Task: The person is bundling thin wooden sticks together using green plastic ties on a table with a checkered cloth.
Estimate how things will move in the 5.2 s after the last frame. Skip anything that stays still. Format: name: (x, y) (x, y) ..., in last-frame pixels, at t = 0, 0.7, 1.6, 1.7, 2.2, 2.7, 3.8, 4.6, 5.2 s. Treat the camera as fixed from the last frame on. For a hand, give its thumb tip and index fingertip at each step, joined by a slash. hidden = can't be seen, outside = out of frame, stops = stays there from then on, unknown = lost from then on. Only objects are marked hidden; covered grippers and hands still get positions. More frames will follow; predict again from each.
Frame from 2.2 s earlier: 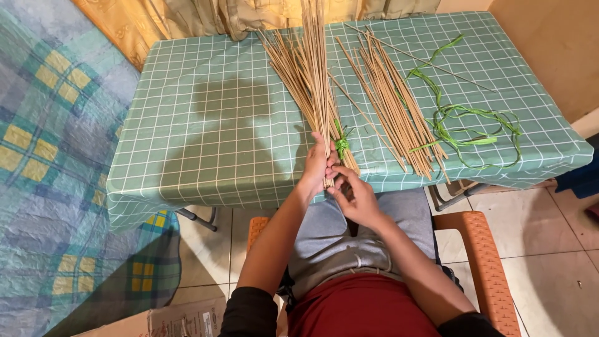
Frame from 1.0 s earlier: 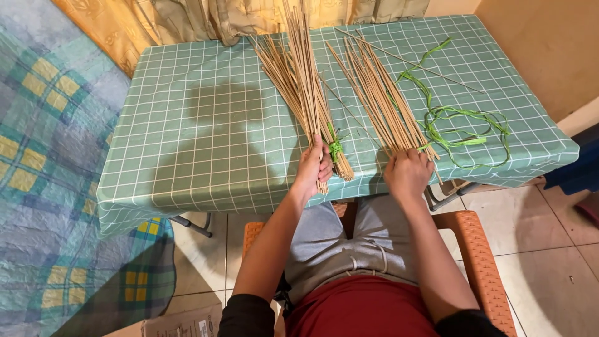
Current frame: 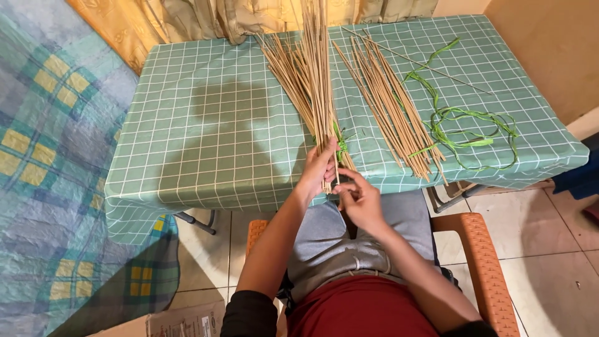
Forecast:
left hand: (330, 136)/(339, 150) (341, 144)/(338, 157) (331, 135)/(333, 149) (328, 135)/(334, 150) (315, 135)/(335, 151) (311, 134)/(331, 150) (321, 135)/(332, 150) stops
right hand: (338, 189)/(340, 171) (336, 189)/(337, 171) (332, 194)/(336, 188) (328, 203)/(335, 188) (332, 196)/(337, 183) (338, 179)/(343, 177) (393, 164)/(399, 165) (397, 164)/(404, 140) (406, 159)/(410, 135)

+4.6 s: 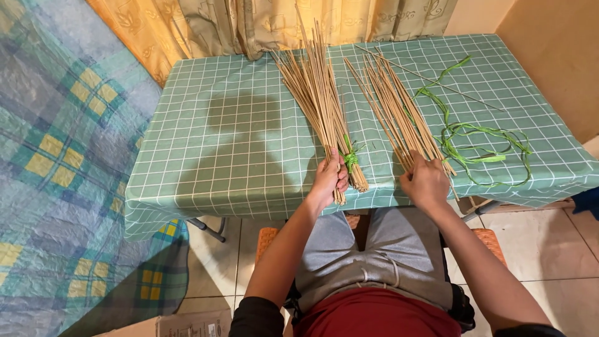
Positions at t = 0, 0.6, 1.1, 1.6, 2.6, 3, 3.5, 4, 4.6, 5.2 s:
untied bundle of thin wooden sticks: (324, 112) (326, 113) (325, 112) (325, 106) (337, 109) (333, 110) (332, 109) (339, 109) (340, 107) (334, 108)
thin wooden stick: hidden hidden (384, 109) (352, 115) (343, 115) hidden hidden hidden hidden hidden
thin wooden stick: hidden hidden hidden hidden hidden hidden hidden hidden (401, 118) (387, 119)
left hand: (332, 147)/(342, 162) (332, 148)/(342, 163) (332, 147)/(341, 162) (332, 148)/(344, 163) (350, 172)/(351, 166) (354, 161)/(347, 162) (348, 151)/(346, 163) (352, 153)/(348, 165) (351, 157)/(350, 165) (339, 151)/(345, 164)
right hand: (407, 178)/(413, 154) (415, 174)/(419, 150) (417, 156)/(428, 137) (361, 190)/(360, 177) (345, 208)/(352, 199) (345, 208)/(356, 201) (405, 172)/(402, 167) (407, 162)/(411, 161) (417, 157)/(418, 155) (376, 179)/(376, 163)

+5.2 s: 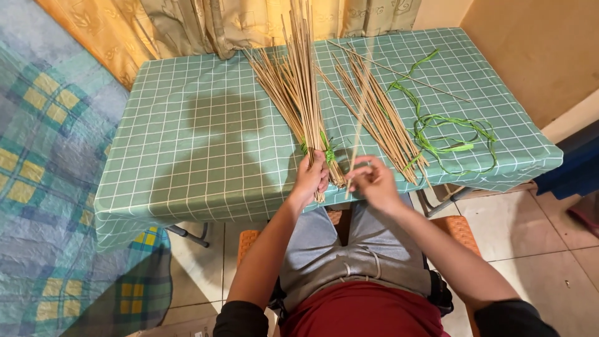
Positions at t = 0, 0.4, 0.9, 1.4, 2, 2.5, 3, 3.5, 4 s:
untied bundle of thin wooden sticks: (308, 105) (313, 107) (315, 106) (310, 106) (313, 107) (314, 108) (314, 108) (315, 109) (320, 110)
thin wooden stick: (360, 114) (318, 124) (314, 125) (312, 123) hidden hidden hidden hidden hidden
thin wooden stick: (352, 111) (352, 111) (352, 111) (352, 111) (352, 111) (355, 118) (361, 109) (320, 110) (327, 109)
left hand: (315, 148)/(322, 161) (328, 156)/(321, 163) (332, 155)/(327, 164) (329, 154)/(324, 161) (325, 149)/(325, 163) (328, 150)/(323, 163) (328, 151)/(324, 163) (332, 150)/(326, 162) (332, 154)/(329, 163)
right hand: (354, 174)/(353, 158) (325, 193)/(327, 187) (327, 202)/(326, 204) (326, 229)/(330, 216) (328, 197)/(337, 196) (392, 163)/(397, 161) (396, 150)/(394, 151) (332, 202)/(332, 198) (324, 211)/(328, 205)

